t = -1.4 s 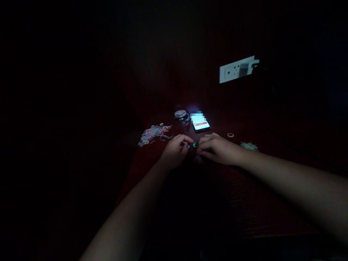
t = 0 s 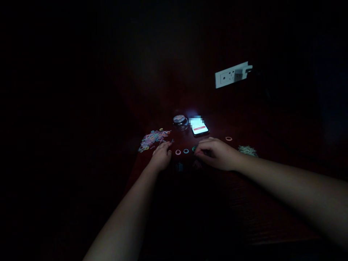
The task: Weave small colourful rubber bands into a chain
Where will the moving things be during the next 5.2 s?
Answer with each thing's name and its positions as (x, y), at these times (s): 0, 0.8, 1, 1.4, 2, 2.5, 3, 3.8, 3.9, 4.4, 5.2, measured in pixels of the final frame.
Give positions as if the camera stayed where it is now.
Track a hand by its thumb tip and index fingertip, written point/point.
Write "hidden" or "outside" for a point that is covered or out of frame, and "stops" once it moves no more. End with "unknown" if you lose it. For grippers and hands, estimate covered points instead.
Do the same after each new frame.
small blue rubber band: hidden hidden hidden hidden hidden (177, 146) (194, 151) stops
left hand: (170, 150)/(172, 143) (173, 150)/(170, 143) (171, 150)/(168, 143) (171, 149)/(168, 144) (173, 150)/(170, 143) (178, 144)/(175, 144) (194, 154)/(190, 152) (193, 154)/(193, 152) (193, 153)/(193, 154) stops

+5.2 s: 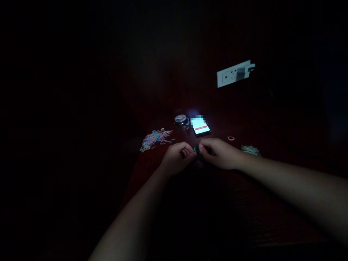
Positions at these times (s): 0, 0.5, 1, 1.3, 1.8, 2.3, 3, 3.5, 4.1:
small blue rubber band: (197, 152) (197, 152) (195, 153) (185, 160) (180, 162) (181, 164) (182, 163) hidden hidden
left hand: (195, 154)/(193, 154) (194, 154)/(193, 154) (192, 156)/(192, 156) (182, 163)/(183, 164) (175, 164)/(177, 163) (176, 167)/(179, 166) (178, 166)/(181, 165) (171, 151)/(173, 149) (165, 151)/(164, 143)

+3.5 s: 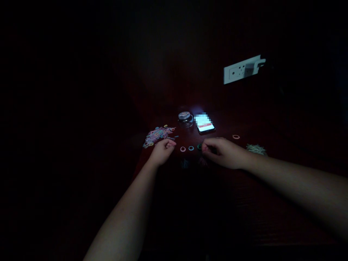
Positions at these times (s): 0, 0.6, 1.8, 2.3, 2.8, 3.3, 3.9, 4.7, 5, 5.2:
small teal rubber band: hidden hidden (175, 149) (197, 147) (200, 151) stops
left hand: (174, 148)/(176, 146) (169, 148)/(168, 140) (172, 148)/(174, 148) (193, 149)/(191, 146) (199, 152)/(192, 147) (198, 152)/(194, 144) (197, 153)/(195, 143) (197, 153)/(196, 150) stops

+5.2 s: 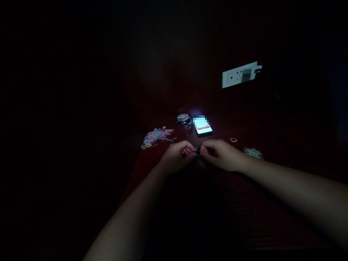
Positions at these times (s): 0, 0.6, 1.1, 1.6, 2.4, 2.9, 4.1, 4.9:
small teal rubber band: (198, 154) (198, 153) (199, 153) (198, 153) (195, 154) (184, 159) hidden hidden
left hand: (196, 155)/(195, 152) (195, 156)/(195, 152) (195, 155)/(195, 153) (195, 155)/(194, 153) (193, 156)/(193, 152) (183, 161)/(185, 156) (174, 149)/(170, 137) (171, 147)/(172, 141)
right hand: (202, 154)/(204, 157) (204, 155)/(204, 157) (202, 156)/(213, 157) (201, 155)/(208, 157) (204, 153)/(204, 155) (203, 153)/(203, 155) stops

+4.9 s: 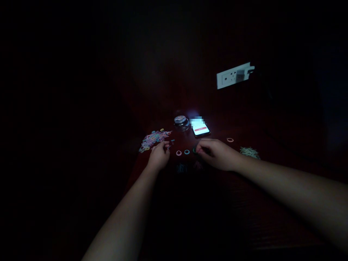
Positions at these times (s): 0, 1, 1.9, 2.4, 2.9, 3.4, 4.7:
small purple rubber band: hidden (173, 147) (163, 145) (164, 146) (184, 145) (194, 150) (196, 152)
left hand: (169, 150)/(170, 143) (172, 146)/(174, 145) (161, 143)/(163, 144) (163, 144)/(165, 144) (183, 145)/(184, 143) (192, 149)/(192, 147) (196, 156)/(195, 158)

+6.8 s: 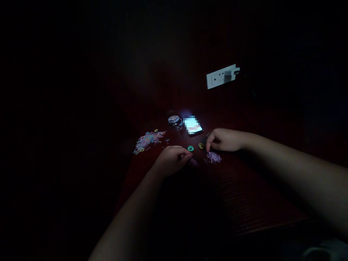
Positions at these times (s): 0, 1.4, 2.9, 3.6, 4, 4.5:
small pink rubber band: hidden hidden (167, 146) (191, 145) (193, 146) (195, 154)
left hand: (191, 155)/(192, 157) (162, 143)/(167, 143) (168, 149)/(169, 144) (187, 147)/(188, 145) (188, 148)/(189, 147) (185, 148)/(187, 144)
right hand: (211, 147)/(207, 153) (210, 150)/(209, 154) (205, 145)/(204, 149) (196, 148)/(194, 146) (195, 147)/(195, 148) (199, 153)/(198, 155)

